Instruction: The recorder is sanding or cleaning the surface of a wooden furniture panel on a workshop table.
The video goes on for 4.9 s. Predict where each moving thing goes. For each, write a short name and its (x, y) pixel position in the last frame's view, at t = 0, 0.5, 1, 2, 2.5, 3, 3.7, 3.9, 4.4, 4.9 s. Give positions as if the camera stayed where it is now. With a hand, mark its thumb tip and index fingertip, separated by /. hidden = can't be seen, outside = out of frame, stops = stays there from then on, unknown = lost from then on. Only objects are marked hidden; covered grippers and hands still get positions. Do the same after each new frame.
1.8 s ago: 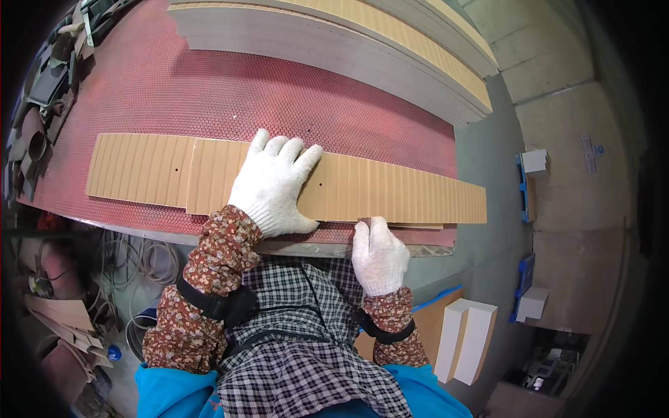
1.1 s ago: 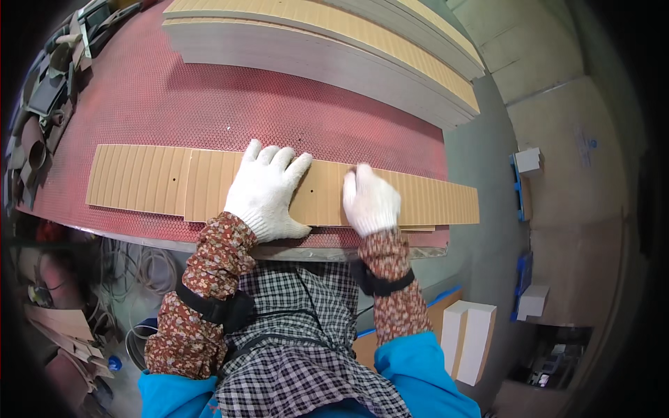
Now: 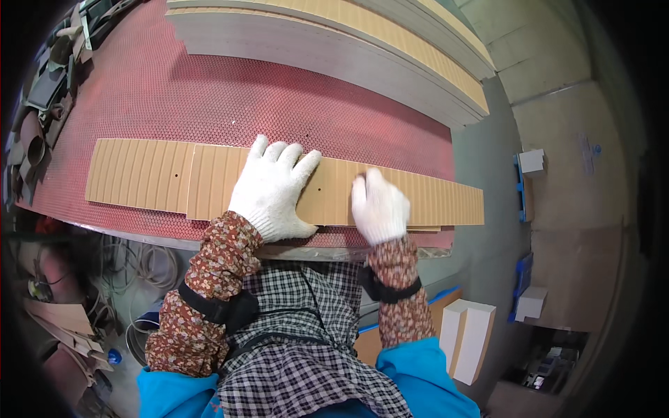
small piece of brown sandpaper: (363, 175) (360, 219) (355, 225) (350, 215) (353, 152) (356, 239) (354, 169) (357, 146) (353, 225) (342, 216)
right hand: (358, 177)/(365, 180) (356, 221)/(362, 224) (348, 228)/(355, 232) (347, 216)/(355, 220) (351, 153)/(359, 159) (349, 238)/(355, 242) (350, 171)/(358, 176) (351, 148)/(360, 156) (349, 227)/(356, 231) (338, 218)/(345, 221)

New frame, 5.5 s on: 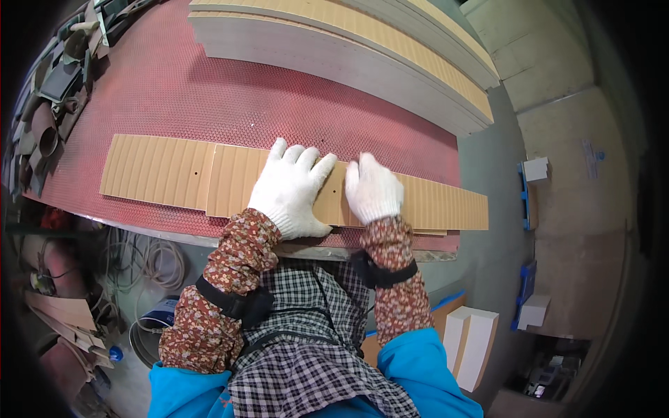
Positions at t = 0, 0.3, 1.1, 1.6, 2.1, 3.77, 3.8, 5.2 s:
small piece of brown sandpaper: (356, 161) (354, 202) (354, 226) (344, 223) (347, 150) (336, 225) (334, 224) (337, 202)
left hand: (324, 217)/(327, 154) (326, 222)/(328, 155) (326, 221)/(328, 154) (330, 222)/(328, 155) (329, 224)/(330, 154) (307, 218)/(306, 146) (301, 217)/(299, 145) (293, 216)/(290, 145)
right hand: (349, 164)/(358, 169) (351, 202)/(358, 206) (347, 229)/(354, 233) (340, 226)/(347, 231) (343, 151)/(353, 157) (333, 229)/(339, 232) (330, 228)/(337, 231) (332, 203)/(340, 208)

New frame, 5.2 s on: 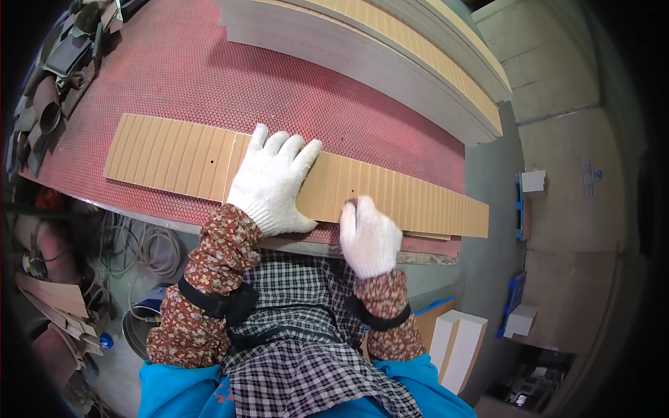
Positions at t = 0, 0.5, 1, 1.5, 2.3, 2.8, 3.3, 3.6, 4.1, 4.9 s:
small piece of brown sandpaper: (352, 202) (356, 159) (351, 228) (342, 206) (342, 206) (347, 154) (337, 226) (332, 218) (338, 143) (340, 140)
right hand: (347, 202)/(353, 208) (352, 162)/(361, 170) (343, 232)/(350, 236) (337, 209)/(344, 213) (339, 207)/(345, 212) (344, 155)/(355, 163) (330, 231)/(338, 233) (324, 221)/(332, 226) (335, 144)/(345, 154) (335, 140)/(345, 150)

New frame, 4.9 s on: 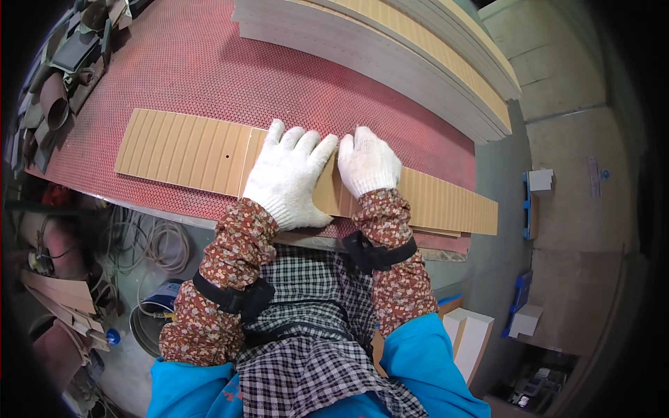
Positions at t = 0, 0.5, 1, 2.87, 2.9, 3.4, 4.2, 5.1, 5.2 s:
long grooved wooden panel: (391, 196) (389, 191) (387, 191) (437, 200) stops
small piece of brown sandpaper: (352, 135) (334, 237) (400, 226) (398, 208) (399, 203) (397, 184) (395, 185) (391, 194) (391, 172)
left hand: (326, 206)/(331, 136) (327, 204)/(331, 135) (274, 207)/(279, 132) (369, 218)/(367, 158) stops
right hand: (347, 135)/(357, 145) (331, 237)/(340, 243) (395, 227)/(398, 231) (394, 212)/(398, 217) (395, 205)/(399, 210) (396, 187)/(400, 191) (394, 188)/(399, 193) (388, 196)/(393, 202) (388, 175)/(394, 182)

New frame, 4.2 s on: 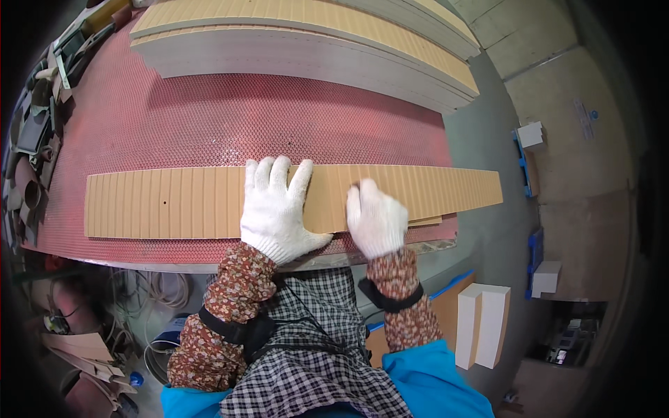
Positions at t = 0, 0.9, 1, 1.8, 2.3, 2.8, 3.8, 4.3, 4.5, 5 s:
long grooved wooden panel: (403, 193) (402, 194) (402, 194) (404, 194) (401, 194) (403, 196) (404, 196) (404, 196) (405, 196) (365, 194)
small piece of brown sandpaper: (355, 185) (351, 197) (348, 173) (348, 181) (347, 192) (346, 231) (339, 198) (334, 154) (336, 169) (373, 281)
right hand: (354, 189)/(363, 192) (348, 200)/(356, 204) (345, 176)/(355, 181) (344, 184)/(353, 188) (345, 195)/(354, 200) (342, 236)/(351, 242) (335, 202)/(344, 206) (331, 161)/(344, 168) (334, 174)/(345, 180) (374, 295)/(377, 292)

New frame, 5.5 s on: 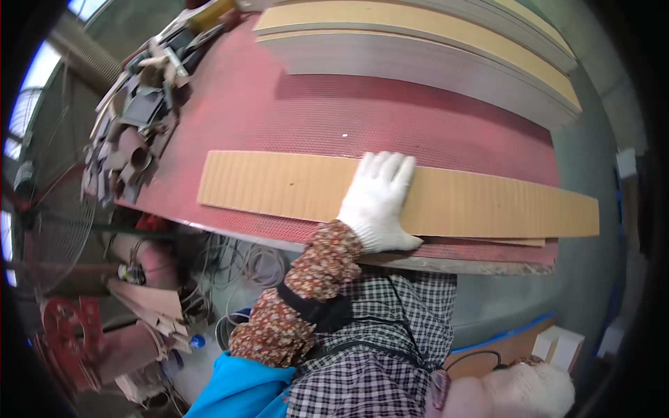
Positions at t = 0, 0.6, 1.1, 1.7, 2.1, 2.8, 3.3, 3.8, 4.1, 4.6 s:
long grooved wooden panel: (489, 207) (500, 204) stops
small piece of brown sandpaper: (439, 389) (449, 236) (444, 217) (443, 199) (444, 155) (446, 166) (445, 228) (436, 235) (434, 214) (433, 171)
left hand: (413, 231)/(410, 158) (404, 226)/(395, 155) stops
right hand: (430, 381)/(455, 404) (442, 240)/(448, 243) (439, 218)/(444, 223) (439, 199)/(447, 205) (440, 157)/(451, 165) (441, 166)/(449, 175) (438, 228)/(446, 235) (430, 237)/(437, 242) (429, 216)/(435, 222) (430, 173)/(439, 180)

